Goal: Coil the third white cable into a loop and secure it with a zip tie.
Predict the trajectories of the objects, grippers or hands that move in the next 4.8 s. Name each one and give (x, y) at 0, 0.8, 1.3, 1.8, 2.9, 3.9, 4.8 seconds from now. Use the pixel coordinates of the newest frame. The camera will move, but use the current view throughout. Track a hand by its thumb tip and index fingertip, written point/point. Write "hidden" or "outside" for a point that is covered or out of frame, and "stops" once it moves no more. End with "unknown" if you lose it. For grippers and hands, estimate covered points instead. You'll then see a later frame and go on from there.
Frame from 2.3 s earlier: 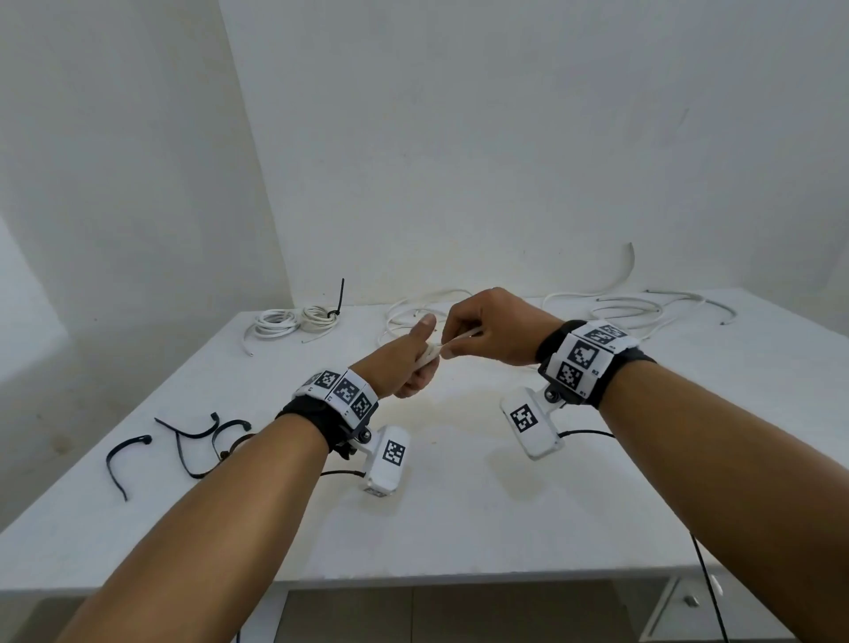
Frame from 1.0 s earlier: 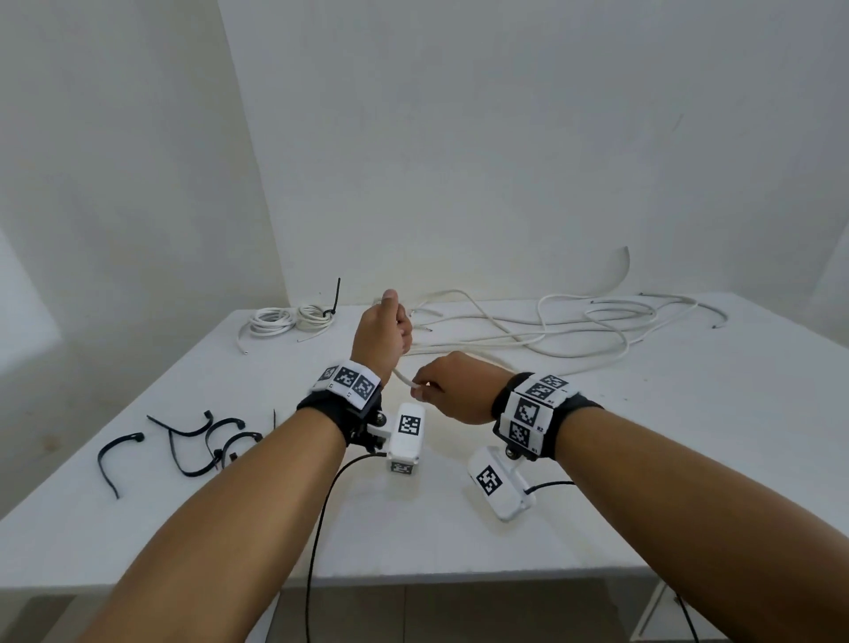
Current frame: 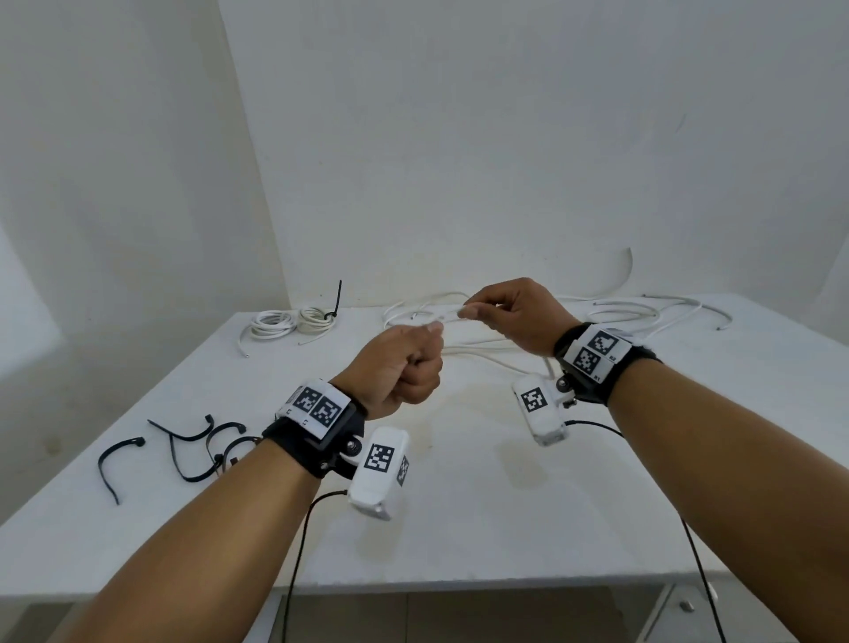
white cable: (440, 320) (399, 319) (432, 340) (411, 329) (275, 353) (177, 418) (444, 374)
black zip tie: hidden hidden hidden hidden hidden (240, 466) (476, 367)
left hand: (441, 322)/(406, 351) (423, 324)/(404, 347) (456, 345)/(418, 361) (413, 280)/(404, 347) (240, 287)/(247, 339) (149, 380)/(117, 411) (438, 333)/(417, 349)
right hand: (464, 307)/(464, 317) (414, 385)/(411, 390) (430, 336)/(434, 337) (427, 321)/(413, 305) (275, 329)/(265, 302) (268, 470)/(274, 462) (492, 365)/(482, 368)

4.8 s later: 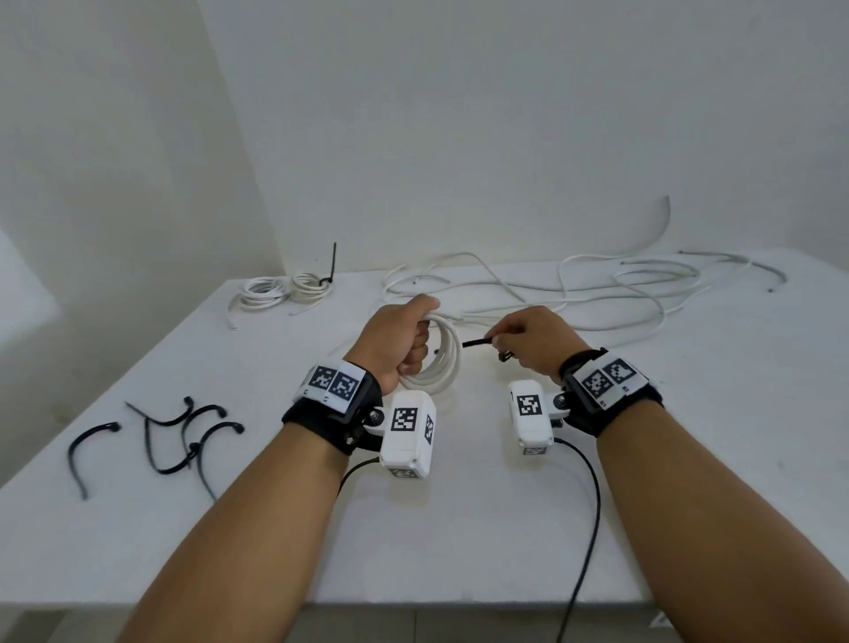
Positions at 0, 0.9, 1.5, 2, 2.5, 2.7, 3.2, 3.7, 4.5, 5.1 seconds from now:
white cable: (440, 353) (460, 396) (472, 397) (452, 365) (466, 375) (463, 376) (448, 372) (448, 379) (455, 375) (463, 384)
black zip tie: (480, 342) (471, 347) (454, 379) (422, 333) (456, 316) (458, 315) (454, 321) (446, 350) (467, 340) (467, 338)
left hand: (434, 304)/(407, 324) (461, 361)/(449, 376) (474, 356)/(457, 376) (425, 337)/(420, 350) (446, 332)/(444, 350) (451, 330)/(457, 344) (440, 323)/(440, 333) (434, 321)/(442, 331) (454, 324)/(469, 335) (455, 329)/(474, 343)
right hand: (500, 338)/(488, 341) (480, 342)/(479, 342) (475, 347)/(478, 366) (428, 369)/(423, 347) (455, 318)/(461, 321) (457, 312)/(466, 320) (463, 303)/(479, 293) (447, 323)/(450, 334) (460, 315)/(463, 326) (462, 300)/(462, 324)

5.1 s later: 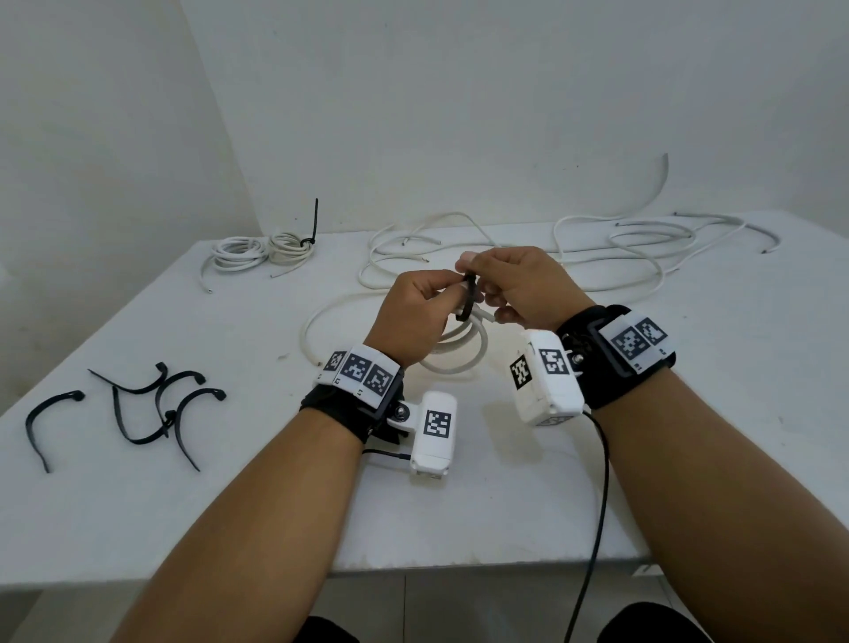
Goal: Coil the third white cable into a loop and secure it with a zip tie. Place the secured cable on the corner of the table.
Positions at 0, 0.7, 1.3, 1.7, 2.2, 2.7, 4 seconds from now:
white cable: (464, 343) (481, 334) (404, 288) (323, 256) (348, 222) (359, 233) (325, 249)
black zip tie: (468, 296) (476, 268) (367, 228) (305, 206) (352, 193) (369, 204) (353, 217)
white cable: (358, 294) (358, 294) (358, 294) (358, 294) (358, 294) (358, 294) (434, 273)
left hand: (456, 286)/(476, 300) (465, 281)/(467, 294) (391, 239)/(386, 252) (305, 223)/(309, 229) (342, 245)/(341, 236) (362, 241)/(354, 240) (344, 274)/(344, 274)
right hand: (463, 254)/(462, 281) (478, 243)/(476, 273) (444, 280)/(454, 306) (413, 328)/(456, 343) (429, 332)/(470, 328) (439, 321)/(451, 319) (435, 332)/(471, 307)

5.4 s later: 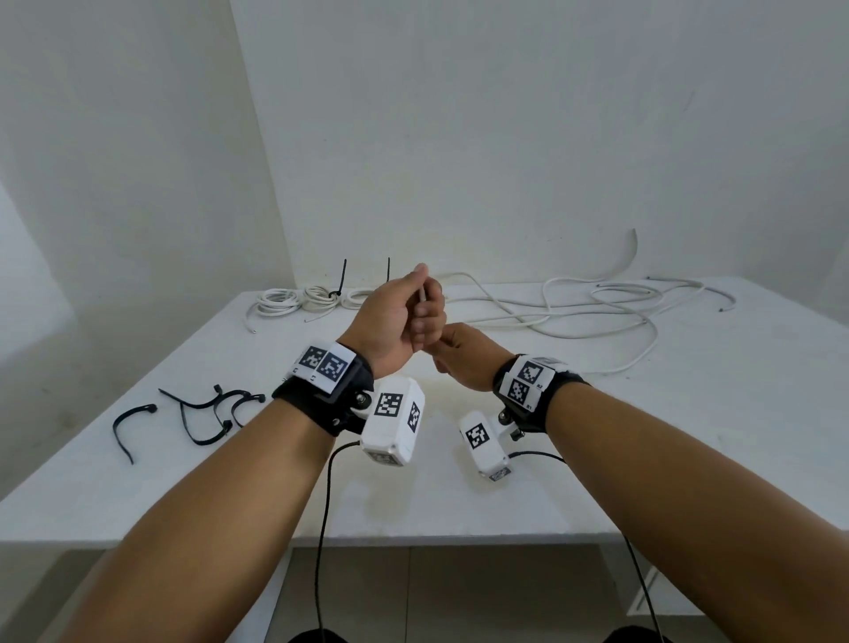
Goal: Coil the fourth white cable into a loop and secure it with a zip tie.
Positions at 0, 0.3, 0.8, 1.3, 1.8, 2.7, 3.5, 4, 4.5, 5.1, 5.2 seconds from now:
white cable: (484, 322) (407, 354) (408, 370) (423, 323) (413, 325) (426, 345) (435, 335) (420, 366) (452, 338) (412, 265) (434, 321)
left hand: (423, 267)/(429, 297) (393, 282)/(397, 309) (397, 341)/(390, 373) (427, 308)/(410, 361) (400, 233)/(400, 279) (430, 320)/(413, 365) (401, 239)/(401, 288) (432, 309)/(413, 344) (451, 330)/(433, 370) (408, 236)/(409, 288) (400, 231)/(402, 278)
right hand: (421, 337)/(439, 364) (414, 361)/(418, 374) (419, 368)/(414, 377) (438, 293)/(440, 294) (413, 321)/(414, 368) (432, 343)/(440, 337) (424, 316)/(430, 365) (422, 368)/(421, 372) (452, 341)/(465, 337) (448, 307)/(446, 337) (437, 324)/(420, 340)

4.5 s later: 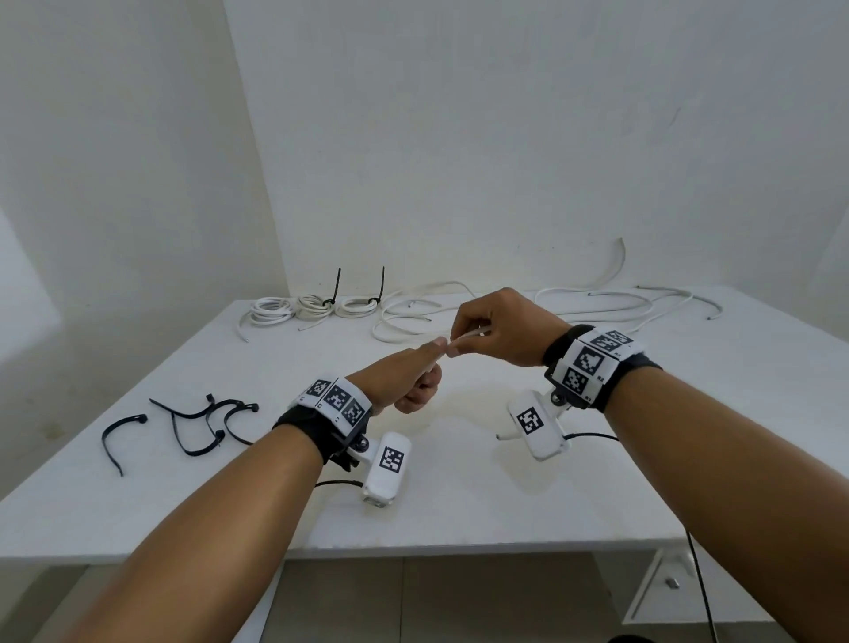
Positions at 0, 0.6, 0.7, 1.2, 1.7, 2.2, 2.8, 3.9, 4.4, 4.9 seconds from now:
white cable: (447, 346) (408, 274) (429, 329) (386, 293) (424, 370) (437, 324) (441, 299) (413, 312) (327, 348) (161, 393)
left hand: (446, 338)/(428, 379) (404, 246)/(405, 297) (396, 241)/(398, 287) (404, 281)/(398, 321) (435, 346)/(411, 387) (440, 341)/(409, 348) (449, 293)/(419, 324) (389, 289)/(394, 296) (321, 307)/(329, 319) (143, 357)/(128, 380)
right hand: (447, 350)/(460, 346) (443, 315)/(441, 346) (432, 333)/(415, 348) (424, 363)/(410, 371) (440, 364)/(438, 362) (446, 312)/(445, 318) (455, 306)/(440, 319) (418, 311)/(421, 309) (342, 334)/(352, 334) (246, 406)/(229, 413)

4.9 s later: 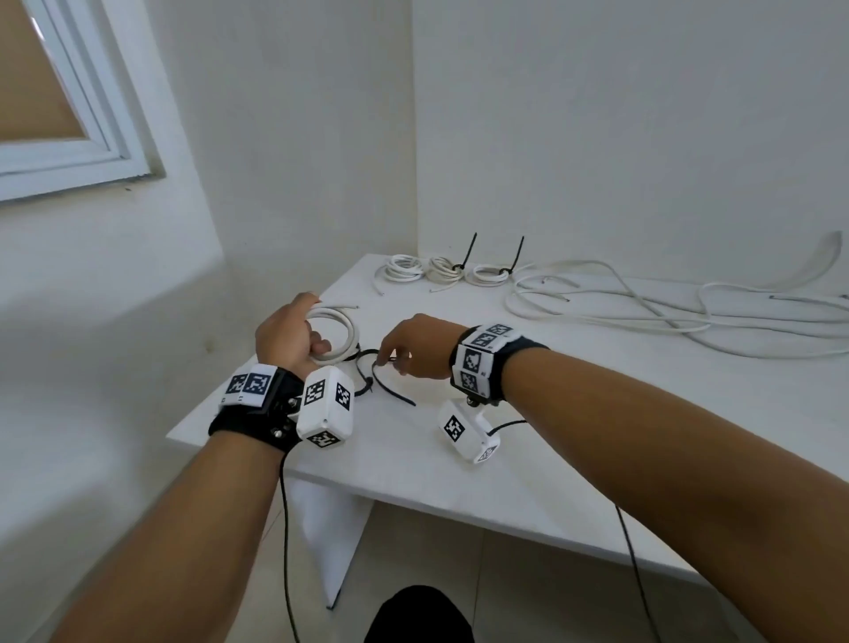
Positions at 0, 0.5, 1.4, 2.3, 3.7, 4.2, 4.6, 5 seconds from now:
white cable: (332, 334) (341, 345) (617, 368) (598, 353) (589, 365) (589, 376) (582, 373) (584, 370)
black zip tie: (378, 379) (407, 383) hidden (594, 315) (616, 322) (623, 346) (610, 346) (618, 345)
left hand: (320, 299)/(309, 318) (328, 307)/(321, 321) (618, 331)/(624, 343) (579, 333)/(580, 341) (595, 315)/(594, 333) (604, 328)/(606, 336) (584, 330)/(583, 340) (594, 328)/(596, 337)
right hand: (399, 360)/(382, 363) (408, 360)/(403, 368) (619, 352)/(609, 359) (584, 378)/(580, 346) (618, 300)/(625, 308) (614, 323)/(602, 320) (601, 324)/(604, 328) (608, 322)/(606, 327)

